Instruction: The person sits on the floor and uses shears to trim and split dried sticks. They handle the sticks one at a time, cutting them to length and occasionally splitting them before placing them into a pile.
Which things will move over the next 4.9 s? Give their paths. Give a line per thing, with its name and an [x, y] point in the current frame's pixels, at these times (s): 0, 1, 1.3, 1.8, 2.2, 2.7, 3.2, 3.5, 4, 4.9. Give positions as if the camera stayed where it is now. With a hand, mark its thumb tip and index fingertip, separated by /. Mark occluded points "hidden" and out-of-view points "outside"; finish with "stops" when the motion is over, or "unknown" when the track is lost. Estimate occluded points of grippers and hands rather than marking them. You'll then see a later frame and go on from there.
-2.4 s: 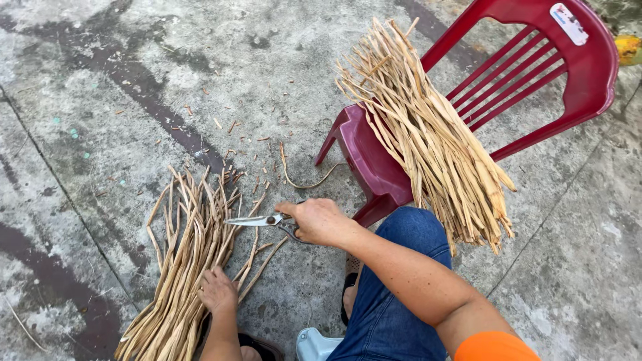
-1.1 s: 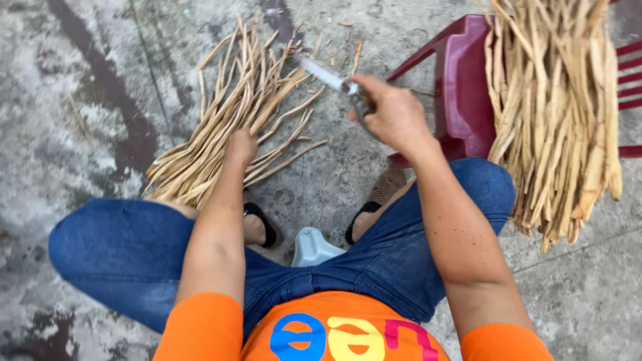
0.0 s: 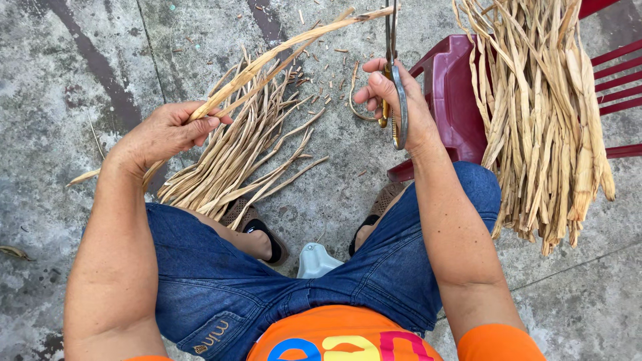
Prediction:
metal shears: [392, 68] [362, 99] [364, 93] [338, 103] [308, 111] [317, 122] [337, 107] [352, 101] outside [342, 115]
pair of dried stalks: [221, 102] [216, 97] [219, 92] [220, 77] [242, 78] [248, 88] [289, 91] [291, 76] [617, 113] hidden
left hand: [219, 124]/[229, 123] [214, 117]/[224, 124] [211, 118]/[220, 123] [232, 96]/[243, 100] [238, 55]/[244, 45] [206, 34]/[220, 39] [295, 87]/[301, 80] [294, 91]/[299, 73] [247, 95]/[250, 86] [254, 185]/[253, 169]
right hand: [373, 74]/[367, 70] [341, 112]/[348, 105] [345, 104]/[350, 106] [318, 119]/[324, 110] [290, 144]/[293, 115] [300, 142]/[297, 127] [319, 124]/[313, 113] [333, 116]/[334, 102] [605, 169]/[637, 158] [353, 131]/[345, 102]

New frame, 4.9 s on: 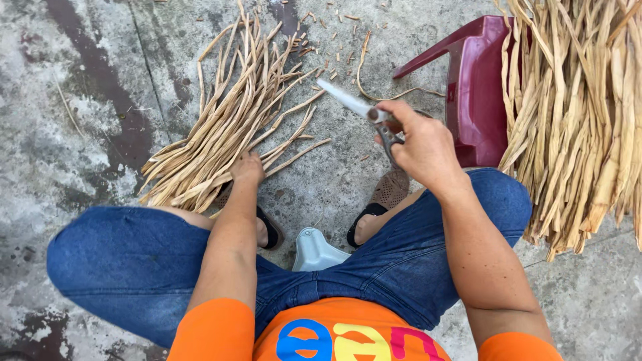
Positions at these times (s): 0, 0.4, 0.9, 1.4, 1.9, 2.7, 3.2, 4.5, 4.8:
metal shears: [375, 115] [357, 110] [402, 98] [432, 101] [438, 107] [456, 121] [430, 120] [417, 119] [361, 146]
pair of dried stalks: hidden [257, 143] [297, 87] [371, 139] [366, 139] [279, 112] [278, 114] [288, 132] [241, 126]
left hand: [255, 171]/[254, 153] [261, 157]/[261, 157] [304, 98]/[307, 98] [358, 164]/[366, 154] [371, 160]/[378, 134] [293, 115]/[300, 106] [290, 128]/[294, 115] [298, 139]/[296, 131] [243, 110]/[263, 105]
right hand: [385, 134]/[380, 101] [381, 135]/[364, 98] [383, 123]/[394, 97] [401, 126]/[404, 100] [401, 126]/[410, 105] [422, 141]/[427, 116] [400, 144]/[405, 133] [387, 145]/[393, 137] [336, 174]/[343, 140]

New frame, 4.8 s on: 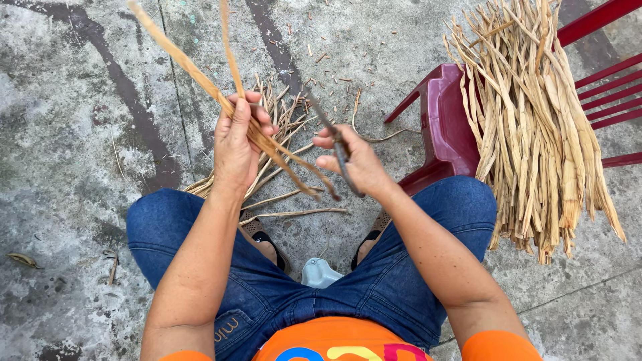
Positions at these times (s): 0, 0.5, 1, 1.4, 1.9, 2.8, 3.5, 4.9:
metal shears: [336, 138] [370, 124] [590, 124] [615, 117] [374, 104] [360, 102] [377, 91] [400, 91]
pair of dried stalks: [241, 115] [323, 100] [568, 151] [587, 147] hidden hidden hidden hidden
pair of thin dried stalks: hidden hidden hidden hidden hidden [267, 176] [325, 142] [292, 122]
left hand: [242, 103]/[257, 101] [227, 89]/[237, 75] [217, 94]/[223, 89] [253, 113]/[253, 106] [260, 188]/[253, 181] [276, 174]/[272, 174] [327, 145]/[335, 145] [298, 126]/[307, 125]
right hand: [317, 161]/[322, 136] [359, 135]/[361, 120] [575, 138]/[601, 125] [574, 143]/[598, 126] [366, 125]/[371, 97] [351, 123]/[358, 97] [357, 98]/[354, 93] [374, 102]/[380, 97]

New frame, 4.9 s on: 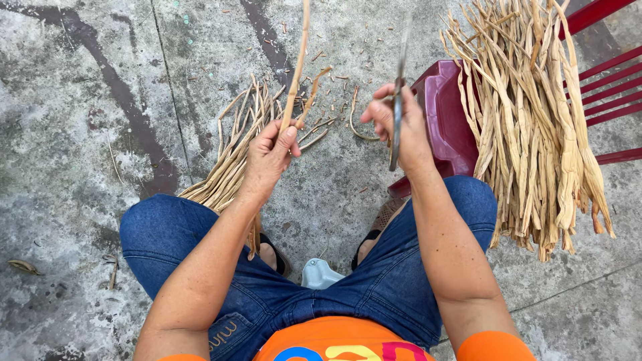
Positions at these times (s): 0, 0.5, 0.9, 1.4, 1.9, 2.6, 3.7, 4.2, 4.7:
metal shears: [398, 90] [358, 116] [355, 120] [366, 117] [392, 101] [386, 105] [300, 150] [607, 82] [578, 112]
pair of thin dried stalks: [287, 125] [286, 129] [287, 129] [287, 130] [290, 145] [291, 150] [252, 122] [580, 117] [569, 126]
left hand: [294, 129]/[302, 128] [293, 133]/[299, 129] [293, 135]/[300, 131] [293, 136]/[298, 131] [289, 154]/[285, 142] [289, 159]/[284, 146] [239, 105]/[253, 96] [259, 110]/[262, 101] [264, 148]/[259, 143]
right hand: [371, 103]/[377, 97] [337, 145]/[353, 124] [334, 149]/[352, 125] [344, 130]/[355, 126] [367, 128]/[383, 111] [361, 127]/[378, 119] [289, 175]/[290, 152] [579, 102]/[595, 81] [565, 134]/[586, 117]

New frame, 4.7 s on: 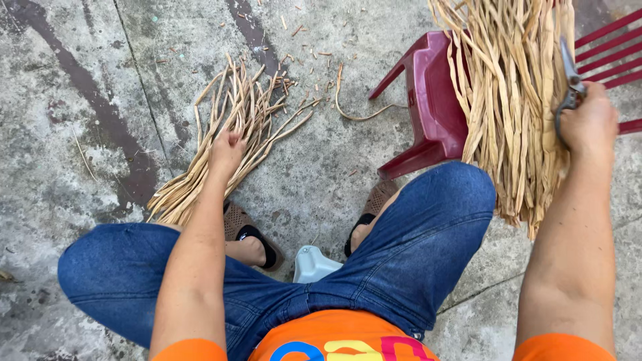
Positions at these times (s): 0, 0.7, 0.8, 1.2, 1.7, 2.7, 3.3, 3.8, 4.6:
metal shears: [574, 85] [327, 103] [325, 101] [327, 93] [342, 100] [368, 64] [343, 81] [334, 100] [350, 93]
pair of dried stalks, one curved: hidden hidden hidden hidden [238, 131] [324, 116] [286, 110] [233, 94] [234, 97]
left hand: [246, 138]/[240, 131] [224, 160]/[220, 151] [223, 159]/[219, 150] [238, 155]/[227, 152] [245, 130]/[240, 129] [308, 156]/[317, 151] [294, 120]/[300, 109] [248, 98]/[251, 95] [251, 107]/[250, 101]
right hand: [560, 109]/[582, 91] [321, 125]/[320, 92] [315, 124]/[316, 94] [319, 118]/[324, 89] [334, 129]/[337, 101] [336, 81]/[339, 61] [319, 106]/[324, 88] [316, 134]/[324, 107] [327, 111]/[334, 109]

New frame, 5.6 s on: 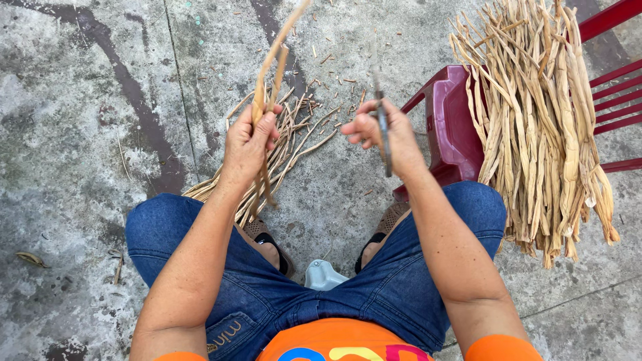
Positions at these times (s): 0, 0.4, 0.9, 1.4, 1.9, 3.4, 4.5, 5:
metal shears: [381, 108] [309, 154] [437, 111] [562, 130] [607, 102] [361, 132] [335, 133] [326, 132]
pair of dried stalks, one curved: [262, 105] [252, 119] [416, 98] [557, 135] [571, 134] hidden hidden hidden
small bunch of dried stalks: hidden hidden hidden hidden hidden [267, 168] [241, 103] [232, 88]
left hand: [271, 114]/[280, 112] [224, 88]/[238, 81] [223, 90]/[231, 76] [257, 110]/[258, 102] [263, 117]/[262, 111] [272, 168]/[264, 174] [220, 65]/[226, 56] [210, 53]/[218, 38]
right hand: [355, 117]/[358, 111] [297, 178]/[298, 153] [437, 91]/[415, 98] [552, 139]/[576, 127] [571, 129]/[616, 100] [366, 150]/[364, 118] [319, 147]/[320, 135] [313, 155]/[315, 138]

